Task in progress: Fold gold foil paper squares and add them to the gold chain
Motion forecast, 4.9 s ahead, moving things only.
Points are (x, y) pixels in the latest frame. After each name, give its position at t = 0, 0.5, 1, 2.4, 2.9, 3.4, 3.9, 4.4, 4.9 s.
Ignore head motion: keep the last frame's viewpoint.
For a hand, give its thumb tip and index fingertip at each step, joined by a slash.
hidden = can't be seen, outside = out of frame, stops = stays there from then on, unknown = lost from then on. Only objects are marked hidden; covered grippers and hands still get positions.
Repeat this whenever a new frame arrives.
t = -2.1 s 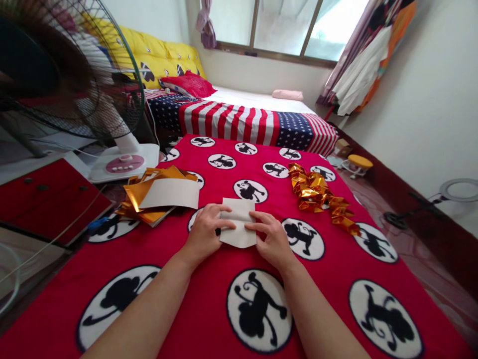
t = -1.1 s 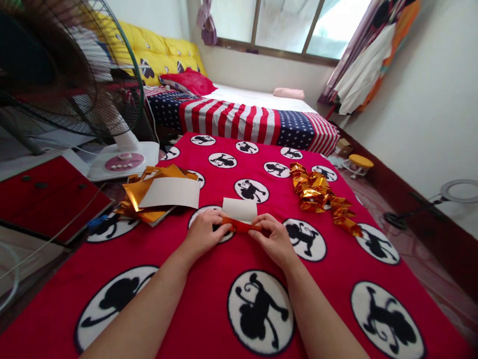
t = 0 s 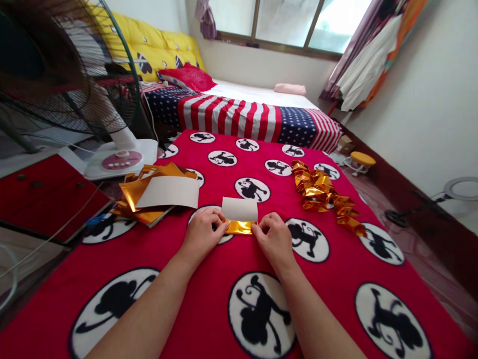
left hand: (227, 222)/(223, 231) (227, 222)/(221, 231) (227, 222)/(222, 230) (226, 222)/(222, 224) (233, 225)/(228, 223) stops
right hand: (256, 225)/(259, 234) (256, 224)/(260, 234) (256, 224)/(260, 234) (256, 224)/(256, 224) (242, 225)/(251, 223) (255, 231)/(252, 224) (253, 226)/(247, 216) (223, 256)/(239, 222) (220, 263)/(236, 224)

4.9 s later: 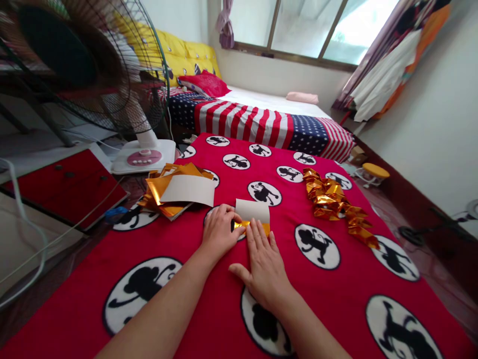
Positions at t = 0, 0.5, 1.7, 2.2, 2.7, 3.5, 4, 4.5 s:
left hand: (243, 228)/(241, 224) (263, 235)/(269, 225) (250, 236)/(251, 214) (250, 236)/(251, 214) (248, 236)/(250, 216) (249, 235)/(254, 223) (241, 233)/(258, 227) (245, 229)/(257, 222)
right hand: (233, 260)/(250, 225) (242, 252)/(258, 223) (267, 241)/(276, 217) unknown

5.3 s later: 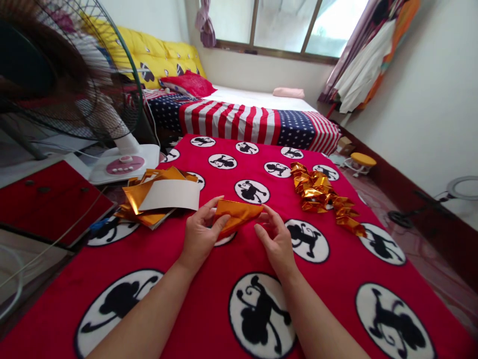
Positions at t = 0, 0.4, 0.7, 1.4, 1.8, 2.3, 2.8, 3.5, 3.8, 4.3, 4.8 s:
gold foil paper sheet with white back: (237, 214) (240, 228) (240, 236) (239, 234) (240, 234) (239, 235) (243, 232) stops
left hand: (229, 215)/(222, 196) (234, 219)/(210, 194) (234, 220)/(231, 201) (237, 228)/(237, 211) (238, 226)/(238, 217) (240, 227)/(240, 222) (238, 225)/(238, 222) (238, 225)/(234, 224) (239, 226)/(234, 215) (239, 226)/(235, 219) (238, 224)/(235, 219)
right hand: (256, 225)/(262, 206) (257, 224)/(262, 207) (255, 228)/(263, 206) (250, 232)/(251, 219) (252, 227)/(251, 223) (250, 232)/(251, 224) (254, 227)/(251, 225) (257, 225)/(264, 226) (257, 225)/(265, 219) (256, 226)/(260, 221) (256, 226)/(261, 223)

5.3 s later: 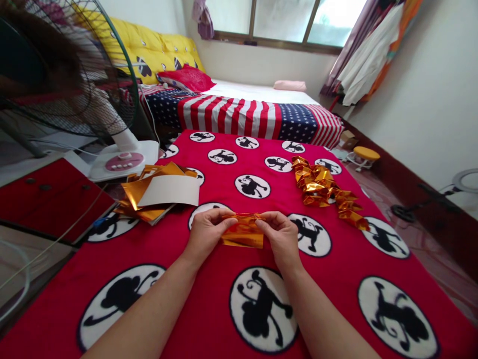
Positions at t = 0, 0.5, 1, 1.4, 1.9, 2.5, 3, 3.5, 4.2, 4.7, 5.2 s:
gold foil paper sheet with white back: (243, 230) (243, 231) (244, 231) (243, 232) (245, 232) (244, 232) (244, 233) (244, 235) (242, 240) (242, 239) (238, 242)
left hand: (237, 219)/(236, 216) (236, 218)/(234, 217) (236, 217)/(234, 219) (236, 217)/(233, 214) (236, 219)/(234, 213) (236, 218)/(233, 216) (236, 218)/(234, 217) (234, 217)/(234, 219) (231, 223)/(231, 224) (229, 224)/(235, 225) (237, 223)/(233, 225)
right hand: (256, 221)/(261, 218) (255, 221)/(259, 219) (257, 220)/(259, 220) (257, 219)/(260, 220) (260, 218)/(262, 219) (259, 218)/(259, 221) (259, 218)/(259, 223) (257, 218)/(258, 224) (258, 225)/(258, 232) (259, 227)/(253, 227) (246, 224)/(254, 227)

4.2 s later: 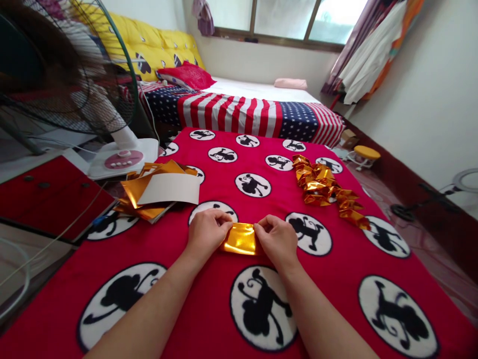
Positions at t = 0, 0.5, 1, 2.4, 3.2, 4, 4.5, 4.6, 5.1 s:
gold foil paper sheet with white back: (242, 238) (242, 237) (239, 241) (250, 240) (242, 239) (243, 240) (243, 239) (246, 240) (243, 221)
left hand: (231, 222)/(231, 222) (229, 223)/(235, 224) (237, 222)/(234, 224) (232, 221)/(232, 224) (233, 218)/(235, 216) (237, 234)/(235, 210) (236, 235)/(235, 211) (236, 235)/(234, 210) (230, 215)/(221, 193)
right hand: (258, 224)/(258, 231) (259, 225)/(253, 225) (246, 222)/(254, 226) (209, 250)/(229, 216) (239, 260)/(255, 226) (241, 257)/(257, 225) (237, 257)/(248, 226) (248, 252)/(258, 225) (253, 222)/(253, 222)

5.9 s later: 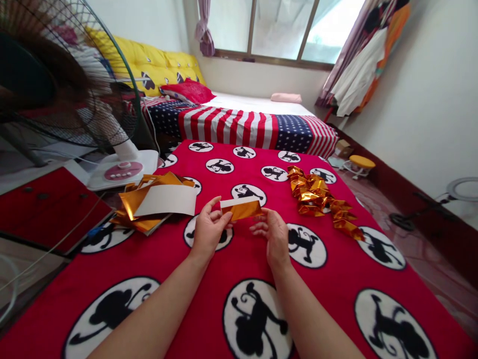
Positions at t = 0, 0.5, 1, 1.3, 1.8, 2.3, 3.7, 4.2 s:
gold foil paper sheet with white back: (240, 208) (243, 209) (242, 206) (245, 240) (249, 213) (249, 212) (242, 230) (243, 230)
left hand: (234, 212)/(220, 197) (234, 214)/(220, 197) (232, 221)/(233, 212) (225, 228)/(227, 232) (211, 201)/(216, 196) (242, 236)/(237, 200) (233, 226)/(242, 226) (227, 228)/(242, 229)
right hand: (267, 212)/(261, 210) (251, 217)/(253, 226) (251, 219)/(250, 216) (264, 214)/(255, 213) (259, 217)/(263, 209) (255, 217)/(260, 213) (256, 221)/(255, 221) (258, 235)/(250, 222)

